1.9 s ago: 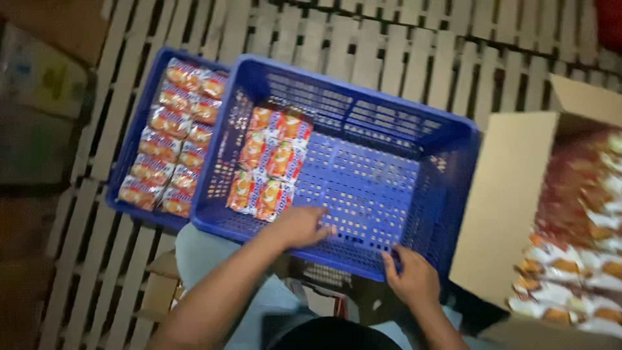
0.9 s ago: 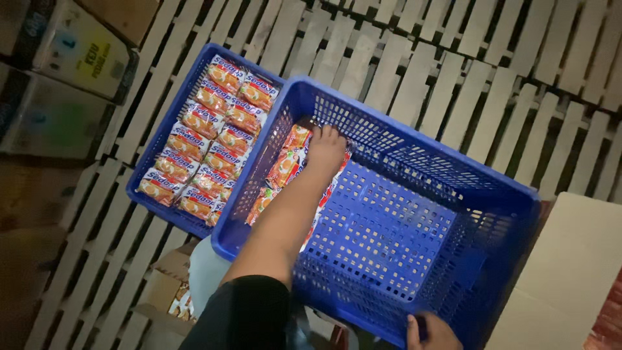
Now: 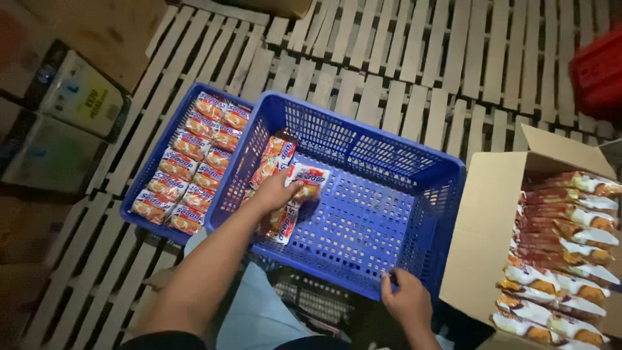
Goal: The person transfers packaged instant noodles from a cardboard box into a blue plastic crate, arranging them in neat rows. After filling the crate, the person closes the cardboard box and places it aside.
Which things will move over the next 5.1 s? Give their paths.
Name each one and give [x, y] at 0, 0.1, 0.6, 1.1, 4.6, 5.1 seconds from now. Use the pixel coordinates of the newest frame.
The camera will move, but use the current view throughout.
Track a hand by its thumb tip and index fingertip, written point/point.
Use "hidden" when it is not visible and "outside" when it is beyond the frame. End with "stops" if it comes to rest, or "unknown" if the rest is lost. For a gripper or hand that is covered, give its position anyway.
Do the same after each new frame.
orange and white Sedaap noodle packet: [307, 182] [308, 185] [332, 223] [378, 268] [527, 252] [527, 252]
left hand: [303, 186]/[291, 171] [297, 188]/[299, 185] [303, 216]/[301, 197] [361, 273]/[353, 228] [296, 269]/[305, 252] [310, 288]/[309, 271]
right hand: [385, 279]/[389, 283] [384, 280]/[389, 282] [376, 278]/[386, 256] [378, 306]/[391, 282] [366, 280]/[378, 271] [370, 282]/[380, 282]

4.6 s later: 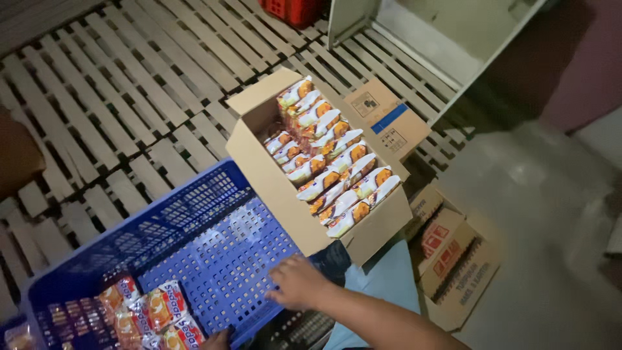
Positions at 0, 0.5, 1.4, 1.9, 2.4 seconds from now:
orange and white Sedaap noodle packet: [165, 303] [165, 303] [170, 295] [186, 293] [184, 325]
left hand: [243, 345]/[238, 323] outside/[239, 341] [172, 304]/[150, 282] [164, 288]/[167, 284] [161, 341]/[159, 340]
right hand: [264, 301]/[272, 279] [273, 294]/[282, 283] [297, 278]/[299, 267] [295, 278]/[300, 272] [281, 279]/[282, 267]

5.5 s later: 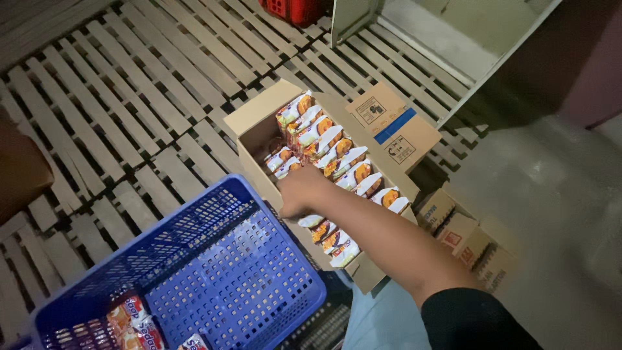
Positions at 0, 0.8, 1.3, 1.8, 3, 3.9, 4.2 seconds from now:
orange and white Sedaap noodle packet: [194, 343] [194, 343] [194, 343] [194, 343] outside outside outside
right hand: [280, 218]/[288, 200] [249, 343]/[242, 302] [271, 318]/[276, 289] [287, 312]/[291, 296] [310, 292]/[309, 285] [250, 329]/[239, 344] outside

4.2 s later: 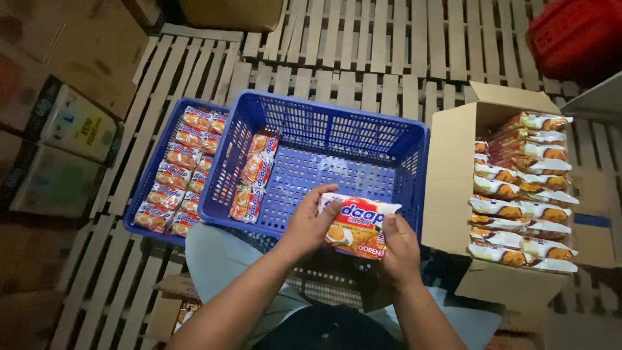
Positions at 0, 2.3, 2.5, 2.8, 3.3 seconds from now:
orange and white Sedaap noodle packet: [358, 227] hidden hidden hidden [490, 163]
right hand: [381, 218]/[360, 232] [442, 180]/[458, 159] [443, 181]/[451, 168] [449, 163]/[468, 144] [353, 235]/[362, 212]

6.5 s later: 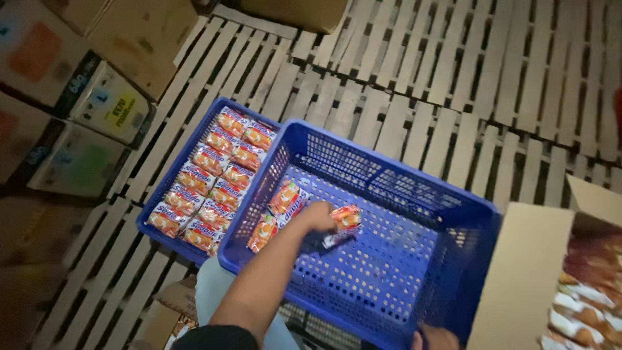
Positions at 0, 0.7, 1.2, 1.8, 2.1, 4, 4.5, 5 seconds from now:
orange and white Sedaap noodle packet: [343, 224] [388, 326] [397, 311] [408, 309] outside hidden hidden hidden
left hand: [340, 235]/[332, 226] [384, 338]/[382, 311] [371, 282]/[375, 272] [385, 308]/[378, 266] [364, 297]/[403, 305] unknown
right hand: [410, 335]/[416, 321] [411, 314]/[392, 322] [439, 347]/[429, 308] outside/[464, 327] outside [534, 267]/[531, 263] [485, 293]/[522, 267] [398, 334]/[402, 318]

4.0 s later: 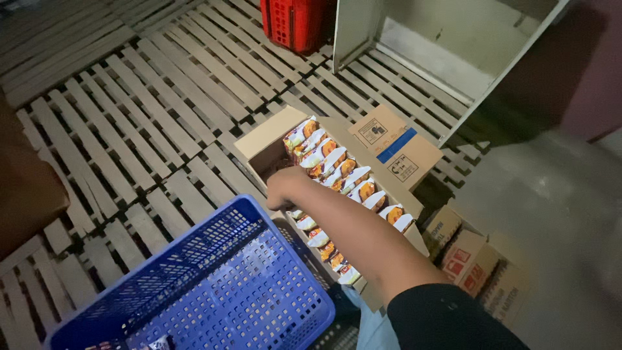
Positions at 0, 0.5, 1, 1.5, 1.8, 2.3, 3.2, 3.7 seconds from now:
orange and white Sedaap noodle packet: [155, 345] [155, 345] [155, 345] [155, 345] [155, 345] [159, 349] [182, 341] [205, 344]
right hand: [276, 208]/[283, 202] [247, 275]/[249, 232] [294, 336]/[291, 318] [306, 317]/[303, 311] [314, 305]/[313, 300] [319, 297]/[318, 292] [329, 295]/[329, 289] [299, 318]/[300, 303]

